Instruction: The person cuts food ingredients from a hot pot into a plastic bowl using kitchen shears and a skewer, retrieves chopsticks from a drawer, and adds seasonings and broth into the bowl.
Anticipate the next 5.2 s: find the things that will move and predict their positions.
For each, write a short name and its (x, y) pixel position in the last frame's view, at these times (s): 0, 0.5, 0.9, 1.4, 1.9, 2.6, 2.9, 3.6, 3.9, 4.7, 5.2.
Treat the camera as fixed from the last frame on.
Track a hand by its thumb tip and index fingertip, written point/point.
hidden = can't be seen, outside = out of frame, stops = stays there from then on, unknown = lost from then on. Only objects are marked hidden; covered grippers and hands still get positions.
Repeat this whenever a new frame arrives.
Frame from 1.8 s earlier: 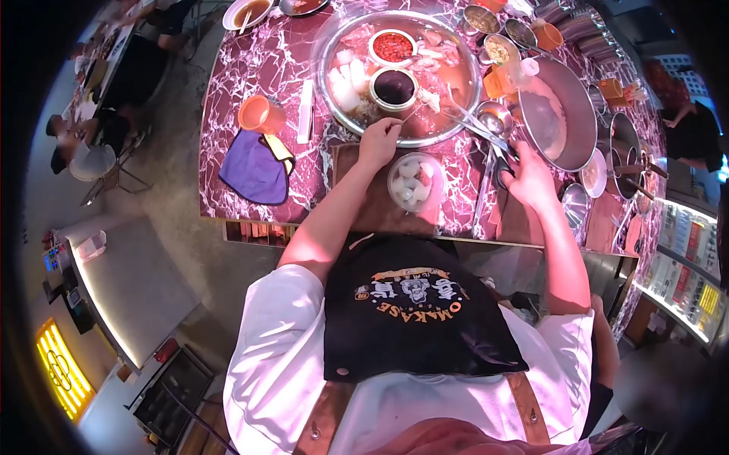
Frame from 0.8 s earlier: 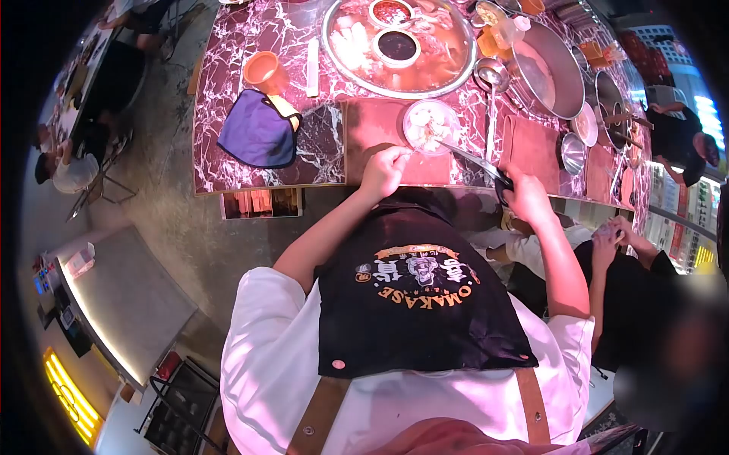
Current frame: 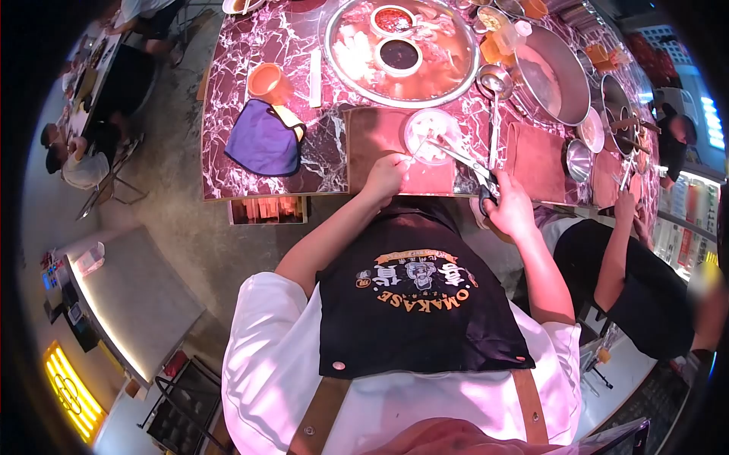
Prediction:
black-handled kitchen shears: (474, 166) (485, 148) (475, 77) (485, 72) (484, 78) (478, 82) (480, 82) (486, 75) (483, 76) (471, 82) (489, 138)
thin metal skewer: (417, 154) (405, 157) (413, 87) (429, 72) (425, 74) (427, 71) (423, 72) (425, 70) (421, 63) (424, 57) (430, 137)
strip of cooked intestine: hidden hidden hidden hidden (441, 63) (442, 59) (438, 59) (443, 55) (435, 49) (437, 42) (440, 126)
left hand: (410, 161)/(415, 165) (383, 175)/(385, 177) (398, 100)/(396, 98) (430, 82)/(427, 87) (413, 83)/(415, 85) (419, 80)/(421, 83) (414, 81)/(414, 82) (412, 80)/(416, 81) (406, 74)/(411, 76) (413, 67)/(419, 70) (421, 145)/(428, 147)
right hand: (489, 200)/(496, 173) (516, 174)/(509, 151) (501, 88)/(499, 78) (508, 83)/(500, 70) (503, 101)/(505, 80) (493, 108)/(497, 87) (498, 111)/(501, 88) (505, 104)/(508, 85) (506, 105)/(507, 87) (490, 108)/(491, 93) (505, 174)/(512, 144)

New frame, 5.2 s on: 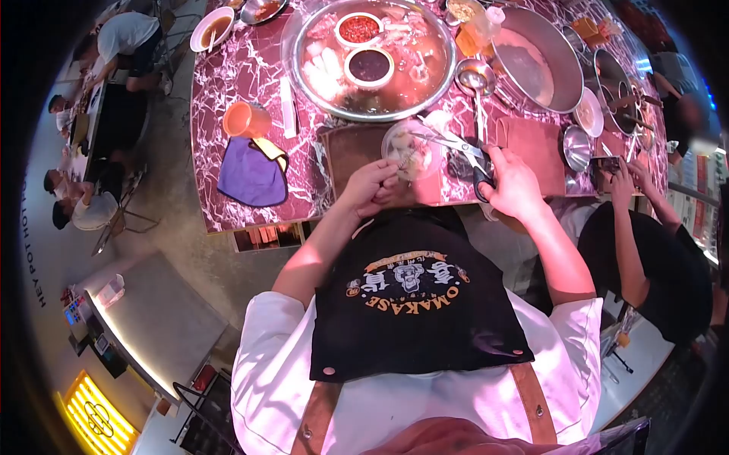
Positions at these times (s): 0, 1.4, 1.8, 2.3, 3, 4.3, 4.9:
black-handled kitchen shears: (465, 149) (449, 189) (455, 178) (450, 176) (464, 188) (442, 78) (457, 89)
thin metal skewer: (403, 157) (399, 185) (390, 177) (384, 172) (388, 178) (388, 84) (390, 98)
strip of cooked intestine: (412, 143) (411, 163) (407, 160) (399, 160) (407, 163) hidden hidden
left hand: (394, 166)/(402, 167) (397, 198)/(402, 200) (379, 194)/(387, 197) (370, 188)/(380, 190) (383, 191)/(391, 195) (377, 96)/(379, 96) (378, 113)/(385, 114)
right hand: (486, 186)/(491, 152) (473, 221)/(473, 194) (478, 216)/(481, 183) (481, 203)/(472, 180) (489, 224)/(491, 196) (468, 96)/(461, 75) (487, 119)/(485, 91)

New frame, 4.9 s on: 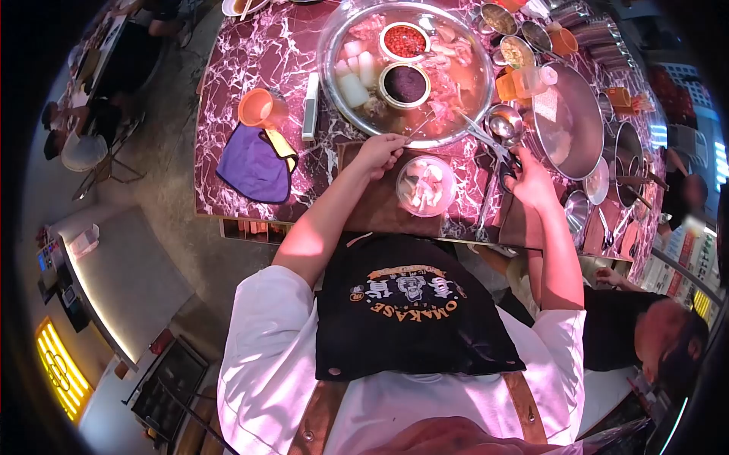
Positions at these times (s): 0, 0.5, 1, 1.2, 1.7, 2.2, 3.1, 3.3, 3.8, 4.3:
black-handled kitchen shears: (489, 140) (461, 143) (446, 142) (448, 137) (472, 110) (492, 122) (493, 92) (496, 86) (483, 70) (492, 104)
thin metal skewer: (419, 127) (396, 148) (382, 129) (384, 136) (406, 122) (427, 109) (440, 75) (443, 68) (443, 78) (453, 91)
left hand: (403, 140)/(409, 142) (378, 166)/(378, 163) (364, 131)/(364, 134) (369, 143)/(370, 143) (409, 96)/(408, 96) (411, 118)/(410, 118) (441, 68)/(439, 68) (428, 71)/(428, 72) (431, 88)/(431, 85) (439, 94)/(439, 96)
right hand: (508, 179)/(514, 150) (481, 170)/(483, 147) (473, 157)/(468, 138) (474, 162)/(467, 138) (487, 127)/(490, 109) (513, 149)/(515, 128) (512, 108)/(514, 101) (514, 109)/(517, 98) (493, 91)/(499, 79) (505, 128)/(510, 111)

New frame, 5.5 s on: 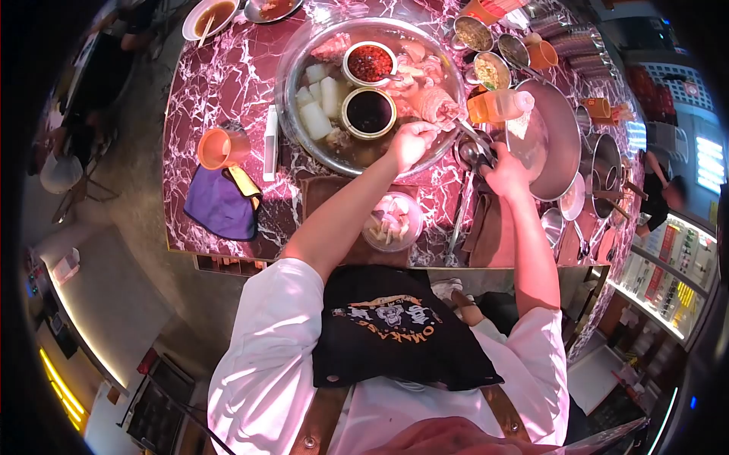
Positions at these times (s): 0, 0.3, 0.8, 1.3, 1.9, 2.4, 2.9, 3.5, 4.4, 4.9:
black-handled kitchen shears: (476, 138) (483, 133) (479, 128) (472, 135) (432, 252) (422, 263) (424, 270) (435, 272) (455, 128) (445, 104)
thin metal skewer: (440, 124) (433, 113) (421, 92) (423, 98) (384, 249) (373, 256) (372, 253) (371, 247) (394, 91) (408, 79)
left hand: (436, 134)/(440, 131) (421, 109)/(424, 108) (418, 97)/(419, 100) (416, 105)/(418, 107) (374, 256)/(377, 258) (363, 262)/(369, 259) (365, 262)/(371, 260) (361, 256)/(364, 250) (374, 95)/(371, 95) (391, 69)/(387, 65)
right hand: (488, 169)/(496, 146) (494, 169)/(502, 146) (491, 164)/(499, 144) (483, 169)/(489, 148) (448, 290)/(455, 263) (434, 293)/(440, 268) (445, 301)/(447, 278) (454, 300)/(455, 278) (459, 146)/(467, 133) (458, 132)/(462, 120)

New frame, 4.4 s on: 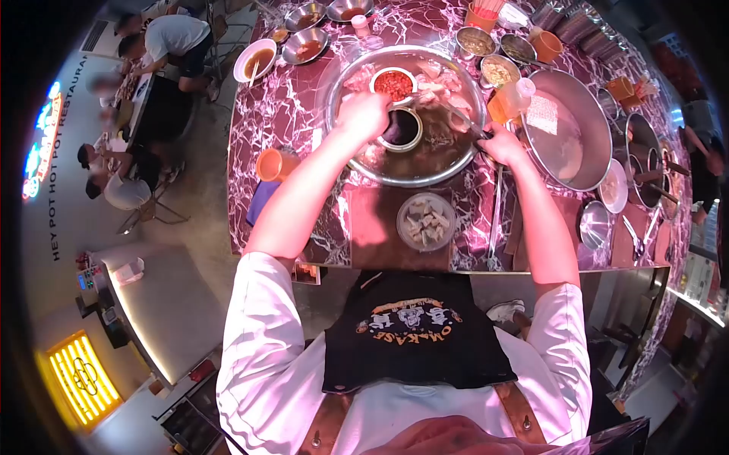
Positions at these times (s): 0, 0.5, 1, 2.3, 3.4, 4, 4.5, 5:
black-handled kitchen shears: (473, 129) (461, 109) (458, 107) (461, 106) (454, 89) (454, 97) (451, 104) (490, 159)
thin metal skewer: (402, 101) (424, 93) (424, 87) (408, 86) (401, 76) (404, 81) (414, 86) (412, 110)
tube-shaped piece of intestine: hidden hidden hidden (431, 80) (424, 84) (425, 89) (426, 90) (439, 99)
left hand: (386, 107)/(385, 108) (406, 86)/(403, 84) (403, 79)/(403, 79) (395, 92)/(397, 95) (385, 80)/(390, 81) (395, 83)/(399, 85) (402, 84)/(406, 88) (399, 119)/(403, 116)
right hand: (478, 144)/(487, 132) (477, 132)/(480, 121) (477, 127)/(475, 116) (473, 132)/(480, 111) (466, 109)/(470, 96) (460, 119)/(468, 100) (450, 120)/(461, 103) (503, 206)/(513, 178)

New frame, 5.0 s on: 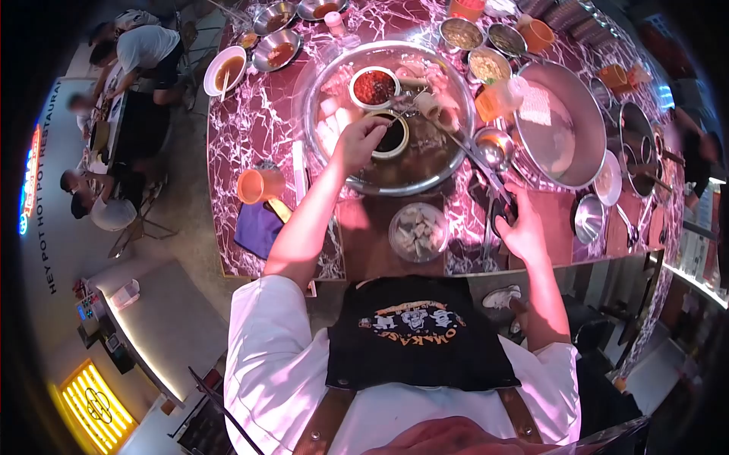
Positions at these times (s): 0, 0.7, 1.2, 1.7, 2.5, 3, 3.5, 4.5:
black-handled kitchen shears: (484, 168) (461, 282) (441, 282) (453, 298) (449, 289) (444, 272) (455, 279) (451, 266)
thin metal skewer: (398, 118) (393, 252) (398, 258) (389, 268) (392, 257) (396, 267) (396, 257) (397, 261)
tube-shaped piece of intestine: (426, 105) (415, 242) (417, 249) (408, 259) (408, 247) (410, 254) (412, 246) (419, 250)
left hand: (383, 129)/(388, 125) (380, 264)/(384, 256) (388, 271)/(392, 265) (379, 279)/(381, 273) (380, 269)/(381, 262) (386, 279)/(389, 272) (385, 269)/(388, 261) (384, 271)/(388, 262)
right hand: (498, 218)/(508, 188) (477, 315)/(481, 290) (458, 305)/(456, 283) (464, 331)/(476, 300) (461, 317)/(467, 294) (460, 303)/(465, 282) (478, 311)/(479, 287) (463, 296)/(471, 273)

